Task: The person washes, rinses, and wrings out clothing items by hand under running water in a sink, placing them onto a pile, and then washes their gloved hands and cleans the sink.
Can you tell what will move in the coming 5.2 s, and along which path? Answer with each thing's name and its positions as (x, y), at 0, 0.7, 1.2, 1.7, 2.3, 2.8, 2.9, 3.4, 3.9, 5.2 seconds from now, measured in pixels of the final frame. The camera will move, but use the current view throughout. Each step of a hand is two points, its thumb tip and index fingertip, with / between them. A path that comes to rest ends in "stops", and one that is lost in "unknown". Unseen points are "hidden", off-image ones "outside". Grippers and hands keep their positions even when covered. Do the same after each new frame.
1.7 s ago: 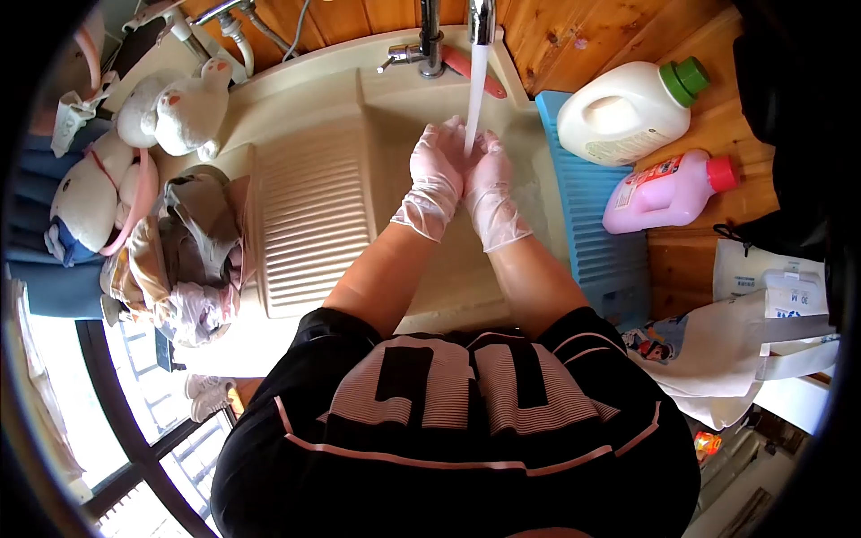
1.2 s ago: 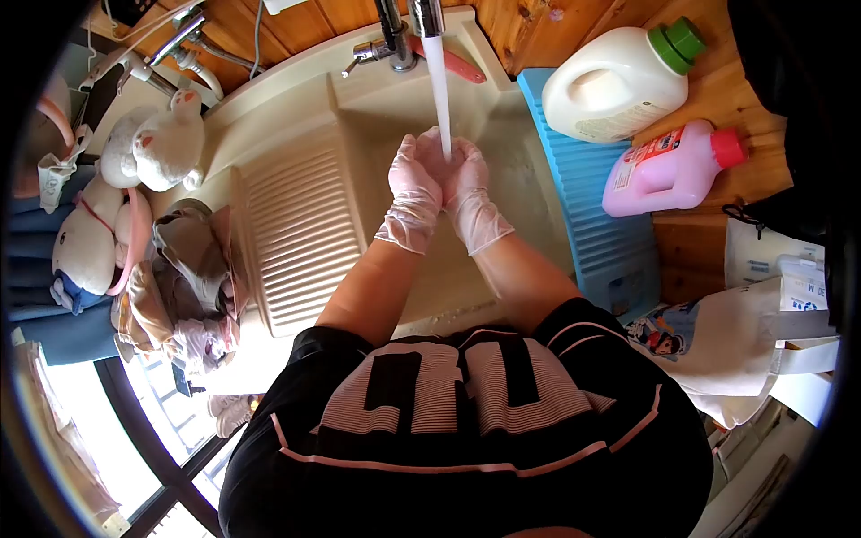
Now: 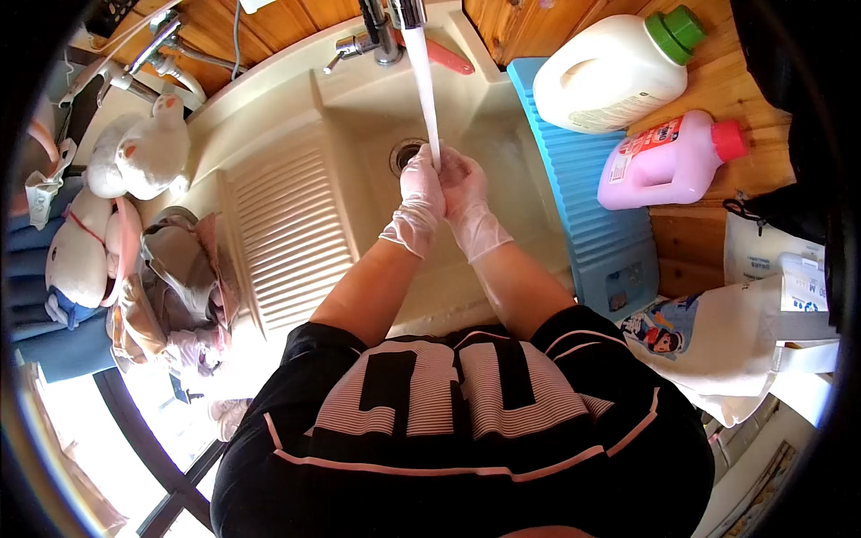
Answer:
round drain stopper: (424, 187) (424, 187) (424, 187) (428, 167) (408, 165) (405, 160) (404, 159) (402, 162) (402, 162) (431, 240)
left hand: (427, 144)/(443, 151) (469, 204)/(472, 198) (332, 192)/(302, 161) (332, 190)/(301, 162) (327, 190)/(296, 164) (326, 190)/(296, 165) (326, 190)/(296, 163) (324, 184)/(293, 162) (349, 70)/(331, 64) (313, 195)/(280, 177)
right hand: (461, 153)/(444, 145) (512, 137)/(524, 136) (481, 167)/(497, 160) (426, 176)/(429, 168) (415, 209)/(411, 173) (398, 201)/(406, 162) (399, 201)/(405, 164) (421, 166)/(419, 169) (431, 145)/(427, 148) (436, 214)/(440, 214)

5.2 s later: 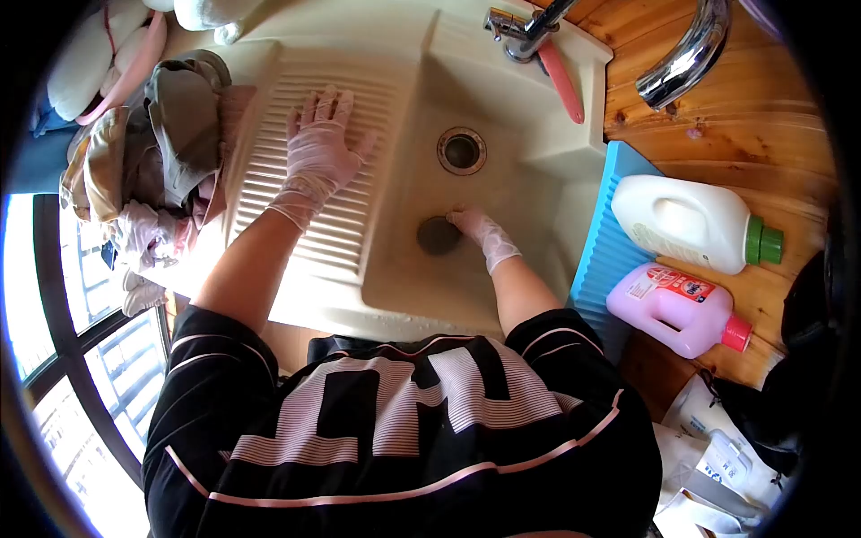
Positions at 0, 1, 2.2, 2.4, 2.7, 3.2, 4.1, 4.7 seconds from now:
round drain stopper: (437, 235) (432, 237) (491, 257) stops
right hand: (452, 213)/(454, 214) (436, 234)/(457, 215) (434, 67)/(470, 41) (494, 157)/(481, 150) (515, 137)/(490, 133) (561, 142)/(536, 131) (486, 167)/(470, 178) (478, 184)/(469, 192)

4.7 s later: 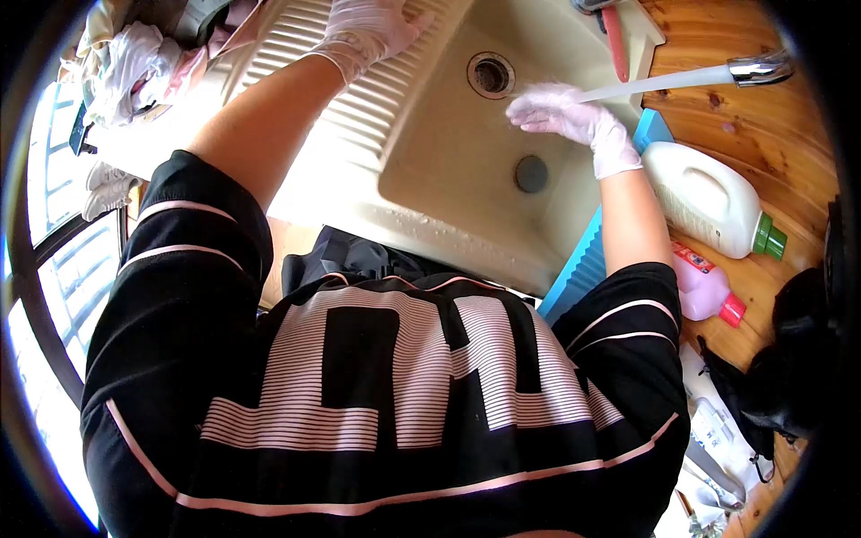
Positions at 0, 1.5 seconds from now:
left hand: (428, 12)/outside (563, 64)/(578, 77)
right hand: (532, 97)/(517, 104) (594, 107)/(581, 84)

